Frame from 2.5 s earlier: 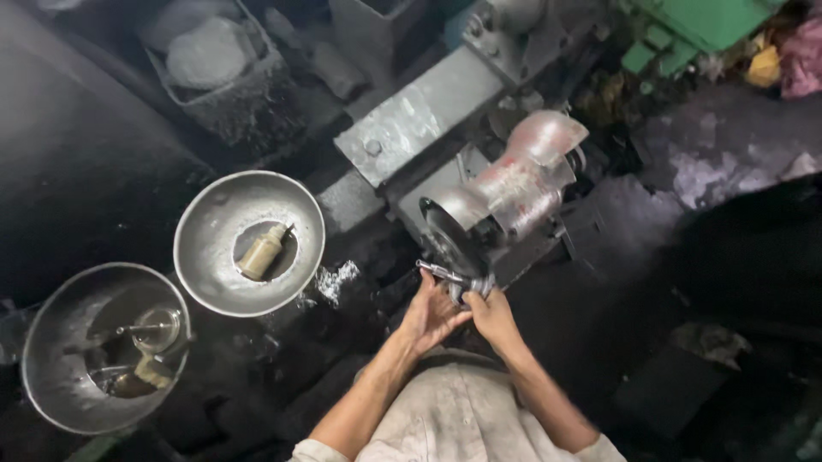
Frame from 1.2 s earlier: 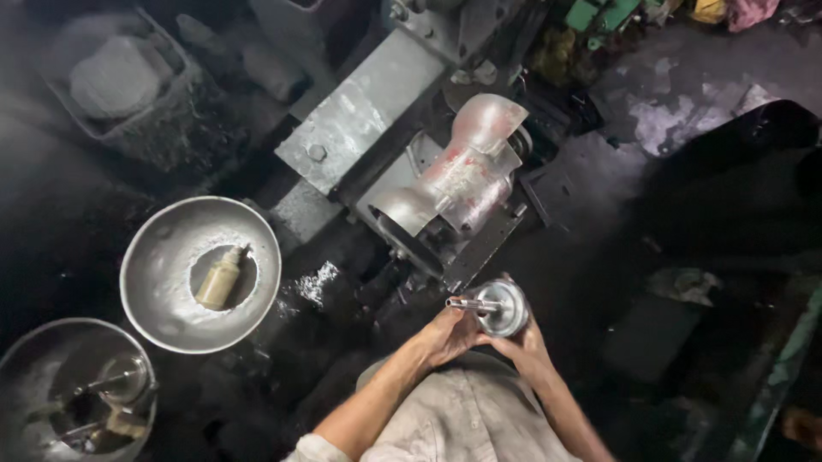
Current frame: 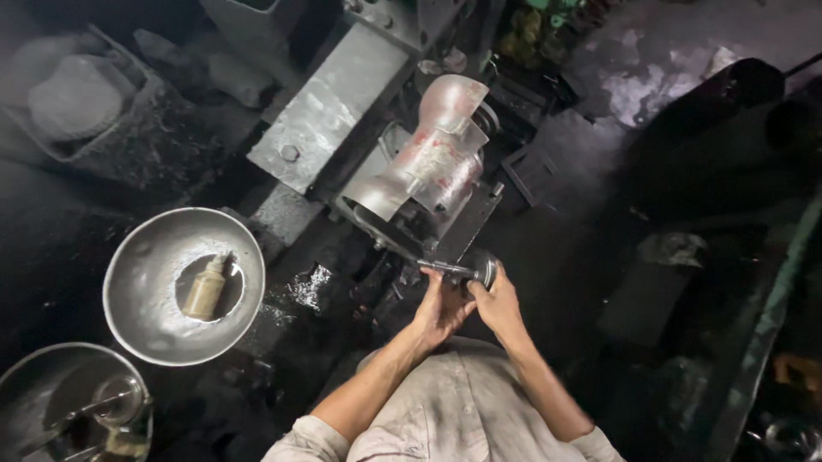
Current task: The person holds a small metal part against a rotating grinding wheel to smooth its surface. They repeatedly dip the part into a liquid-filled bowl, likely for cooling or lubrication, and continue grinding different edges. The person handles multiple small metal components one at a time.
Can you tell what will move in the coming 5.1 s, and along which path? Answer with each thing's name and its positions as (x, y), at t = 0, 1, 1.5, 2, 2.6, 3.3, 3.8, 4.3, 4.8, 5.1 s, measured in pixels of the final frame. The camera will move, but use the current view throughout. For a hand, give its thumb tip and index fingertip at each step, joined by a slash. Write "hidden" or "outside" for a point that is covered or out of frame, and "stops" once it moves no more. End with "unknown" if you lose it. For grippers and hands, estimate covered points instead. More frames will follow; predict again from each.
steel crankshaft half (disc with shaft): (473, 272) (426, 267) (496, 269) (437, 274) (446, 269) (457, 274) (419, 271) (474, 263) (448, 279) (417, 272)
left hand: (429, 265)/(470, 266) (382, 268)/(421, 258) (463, 263)/(493, 267) (404, 277)/(438, 266) (410, 266)/(453, 264) (415, 278)/(458, 263) (378, 268)/(432, 258) (442, 261)/(482, 260) (420, 277)/(451, 271) (372, 278)/(422, 262)
right hand: (474, 284)/(485, 258) (425, 283)/(423, 268) (489, 290)/(492, 265) (441, 286)/(440, 265) (453, 281)/(458, 268) (459, 288)/(457, 260) (430, 279)/(429, 260) (478, 278)/(486, 266) (448, 296)/(450, 267) (423, 286)/(433, 255)

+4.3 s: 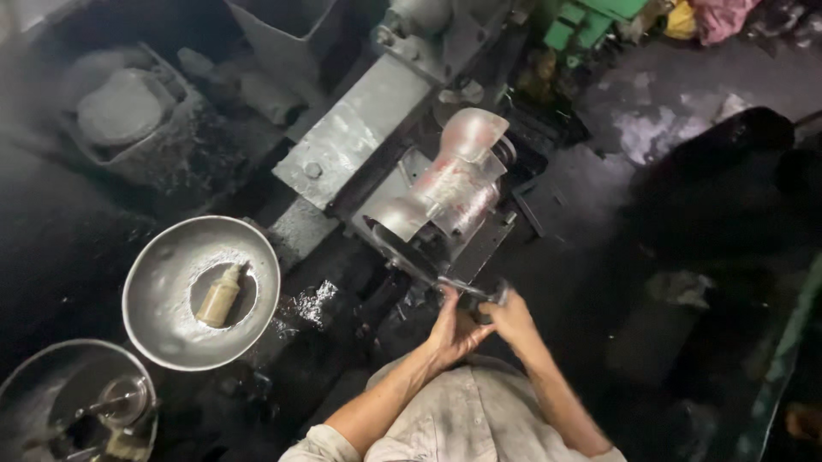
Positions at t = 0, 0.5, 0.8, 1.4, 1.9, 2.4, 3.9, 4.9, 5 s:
steel crankshaft half (disc with shaft): (480, 293) (455, 306) (425, 298) (490, 312) (450, 303) (437, 294) (448, 299) (417, 299) (420, 304)
left hand: (450, 288)/(488, 290) (428, 303)/(458, 298) (382, 300)/(431, 288) (456, 303)/(490, 313) (414, 301)/(451, 294) (399, 291)/(439, 287) (411, 295)/(451, 290) (371, 298)/(421, 289) (374, 298)/(419, 285)
right hand: (484, 308)/(491, 297) (453, 323)/(457, 294) (430, 312)/(441, 282) (487, 326)/(504, 296) (451, 317)/(451, 296) (440, 306)/(440, 288) (455, 310)/(469, 281) (419, 314)/(419, 291) (423, 316)/(424, 290)

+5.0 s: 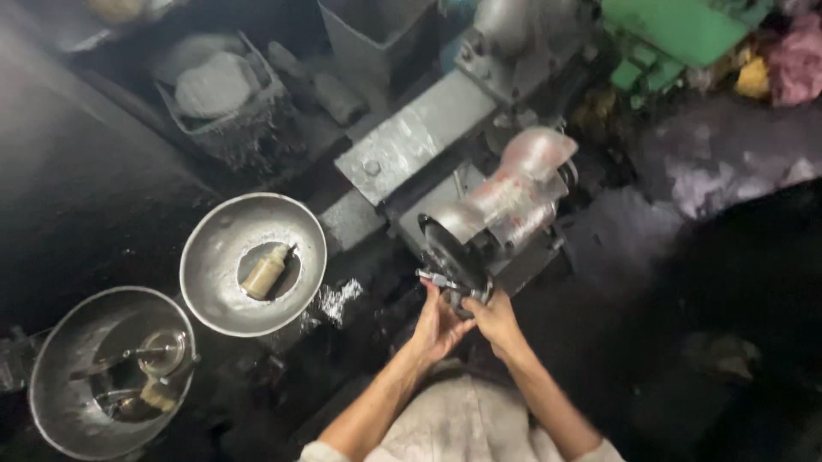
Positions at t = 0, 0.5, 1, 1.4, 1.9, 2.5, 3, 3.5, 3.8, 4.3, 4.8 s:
steel crankshaft half (disc with shaft): (465, 290) (526, 299) (501, 298) (481, 282) (531, 319) (503, 314) (483, 324) (371, 383) (256, 428) (138, 426) (73, 411)
black-handled cleaning brush: (171, 386) (171, 386) (171, 386) (171, 386) (171, 386) (171, 386) (171, 386) (171, 386) (171, 386) (221, 325) (173, 334)
left hand: (423, 276)/(466, 271) (494, 290)/(527, 299) (465, 289)/(502, 290) (438, 273)/(486, 275) (509, 304)/(530, 307) (510, 299)/(516, 312) (471, 313)/(484, 321) (360, 366)/(371, 357) (251, 425)/(263, 390) (124, 428)/(126, 412) (33, 420)/(44, 392)
right hand: (466, 302)/(469, 277) (523, 316)/(529, 295) (496, 314)/(506, 278) (480, 296)/(486, 270) (525, 332)/(535, 302) (487, 302)/(489, 284) (477, 295)/(474, 286) (344, 368)/(340, 359) (223, 420)/(225, 423) (249, 311)/(228, 293) (170, 352)/(166, 335)

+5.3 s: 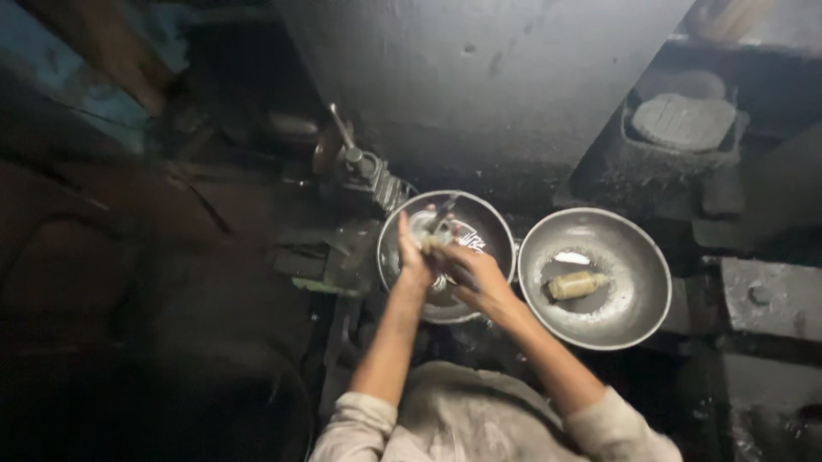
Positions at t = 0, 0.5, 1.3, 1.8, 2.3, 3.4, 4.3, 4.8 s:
steel crankshaft half (disc with shaft): (426, 228) (439, 259) (406, 251) (418, 256) (422, 262) (429, 246) (433, 265) (433, 272)
black-handled cleaning brush: (456, 261) (486, 194) (447, 194) (460, 217) (478, 192) (461, 289) (458, 284) (491, 247)
left hand: (400, 214)/(434, 209) (419, 227)/(449, 229) (386, 224)/(413, 215) (406, 224)/(436, 220) (396, 230)/(429, 226) (397, 228)/(428, 210) (409, 254)/(431, 242) (428, 250)/(422, 251)
right hand: (454, 286)/(433, 245) (474, 217)/(468, 207) (435, 215)/(435, 204) (460, 230)/(453, 224) (463, 209)/(462, 205) (457, 286)/(451, 282) (463, 294)/(449, 273) (472, 252)/(471, 245)

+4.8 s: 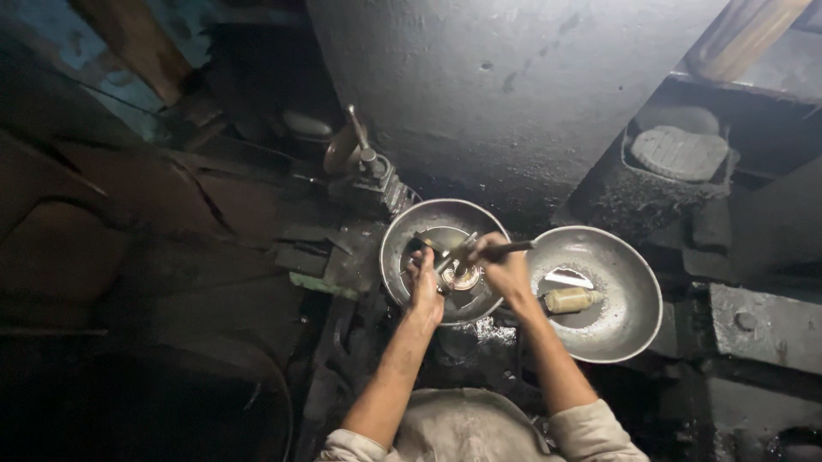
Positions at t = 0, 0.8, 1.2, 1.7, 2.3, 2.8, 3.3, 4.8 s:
steel crankshaft half (disc with shaft): (434, 268) (431, 282) (424, 282) (422, 294) stops
steel crankshaft half with hollow pin: (461, 273) (461, 273) (461, 273) (461, 273) (456, 247) (427, 192) (429, 242) (456, 221)
left hand: (429, 252)/(422, 253) (455, 291)/(430, 262) (446, 294)/(431, 268) (427, 308)/(420, 297) (429, 290)/(423, 272) (424, 205)/(436, 166) (429, 247)/(433, 228) (434, 234)/(446, 208)
right hand: (472, 257)/(472, 251) (496, 254)/(501, 241) (481, 274)/(482, 259) (499, 262)/(504, 249) (489, 248)/(475, 246) (508, 285)/(504, 267) (527, 344)/(521, 336) (523, 353)/(516, 345)

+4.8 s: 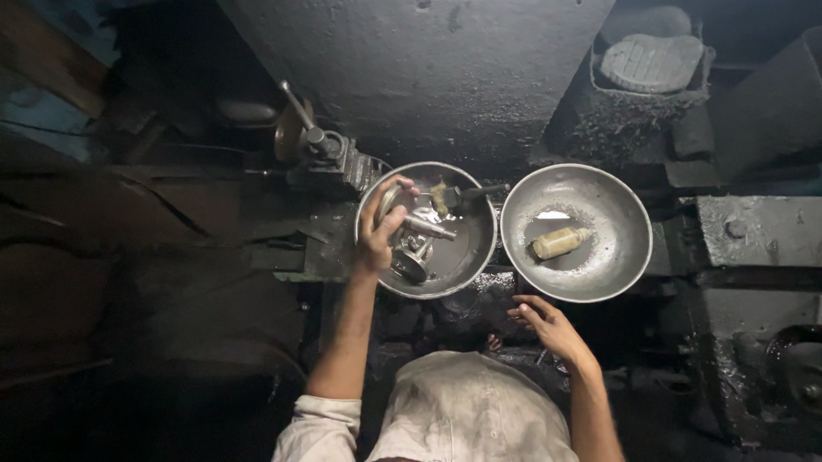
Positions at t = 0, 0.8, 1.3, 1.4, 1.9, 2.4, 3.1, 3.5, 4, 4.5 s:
steel crankshaft half with hollow pin: (402, 214) (389, 206) (402, 235) (406, 231) (390, 219) (384, 216) outside outside outside outside
left hand: (401, 214)/(409, 182) (387, 200)/(394, 174) (407, 224)/(411, 209) (410, 220)/(415, 204) (390, 213)/(399, 188) (371, 217)/(384, 189) (651, 414)/(652, 436) outside/(717, 461) outside (723, 455)/(731, 453)
right hand: (521, 307)/(514, 300) (527, 312)/(519, 303) (530, 319)/(522, 310) (533, 323)/(525, 315) (534, 352)/(527, 343) (536, 374)/(529, 362) outside outside outside/(754, 459) outside/(757, 439)

